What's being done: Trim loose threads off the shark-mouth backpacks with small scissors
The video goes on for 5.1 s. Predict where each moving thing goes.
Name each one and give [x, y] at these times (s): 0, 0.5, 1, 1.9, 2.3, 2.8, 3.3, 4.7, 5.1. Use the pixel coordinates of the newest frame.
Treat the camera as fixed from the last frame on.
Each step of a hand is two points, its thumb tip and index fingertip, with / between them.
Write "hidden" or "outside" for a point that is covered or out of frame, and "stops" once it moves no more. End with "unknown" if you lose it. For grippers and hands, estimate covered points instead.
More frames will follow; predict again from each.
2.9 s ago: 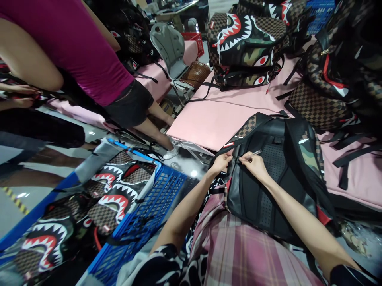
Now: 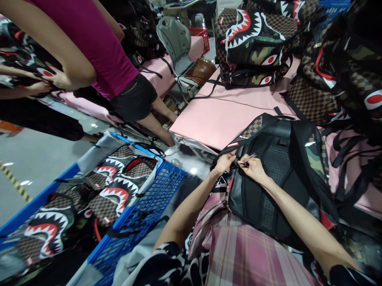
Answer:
small thread scissors: [247, 160] [249, 159] [257, 154] [250, 159] [248, 158] [247, 160] [289, 146] outside [342, 203]
right hand: [239, 162]/[240, 165] [239, 162]/[240, 166] [247, 155]/[248, 160] [240, 163]/[240, 165] [241, 162]/[241, 164] [241, 163]/[241, 165] [278, 145]/[279, 149] [380, 209]/[368, 209] [329, 189]/[327, 188]

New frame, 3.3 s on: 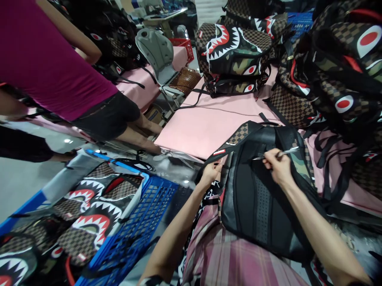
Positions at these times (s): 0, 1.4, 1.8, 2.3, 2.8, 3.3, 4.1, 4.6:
small thread scissors: [276, 155] [366, 216] [330, 205] [317, 204] [315, 204] [321, 204] [323, 202] [323, 199]
left hand: [223, 163]/[222, 161] [292, 201]/[289, 200] [292, 199]/[289, 199] [291, 197]/[288, 199] stops
right hand: [266, 154]/[267, 158] [363, 208]/[353, 209] [317, 193]/[315, 191] [309, 194]/[307, 192] [308, 199]/[306, 194] [312, 195]/[310, 194] [312, 192]/[310, 192] [314, 192]/[311, 192]

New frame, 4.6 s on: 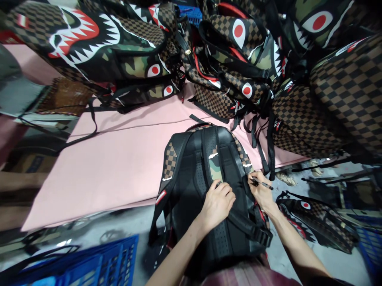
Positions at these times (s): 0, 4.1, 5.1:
shark-mouth backpack with black padded back: [211, 195] [216, 232] [212, 186]
small thread scissors: [259, 183] [307, 285] [278, 222]
left hand: [234, 197]/[234, 200] outside [153, 231]/[151, 219]
right hand: [252, 179]/[250, 180] [313, 261]/[318, 253] unknown

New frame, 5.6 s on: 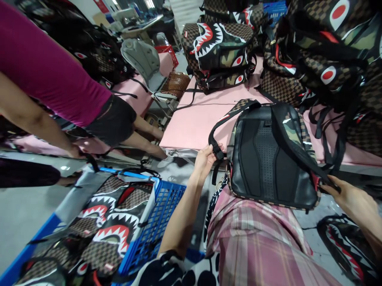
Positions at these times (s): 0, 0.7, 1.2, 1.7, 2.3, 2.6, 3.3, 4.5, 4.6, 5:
small thread scissors: [331, 185] [347, 163] [248, 165] [260, 158] [249, 163] [248, 163] [254, 165] [260, 158] [261, 158] [262, 160]
left hand: [213, 146]/[218, 144] [235, 151]/[238, 154] [240, 154]/[238, 157] [238, 153]/[239, 157] [241, 152]/[244, 156] [240, 153]/[242, 157] [239, 153]/[240, 157] [241, 154]/[240, 159] stops
right hand: [321, 185]/[327, 179] [332, 159]/[352, 151] [248, 161]/[240, 162] [258, 159]/[261, 150] [253, 164]/[249, 157] [251, 163]/[247, 160] [250, 164]/[252, 169] [252, 154]/[255, 161] [251, 152]/[257, 159] [256, 161]/[261, 150]

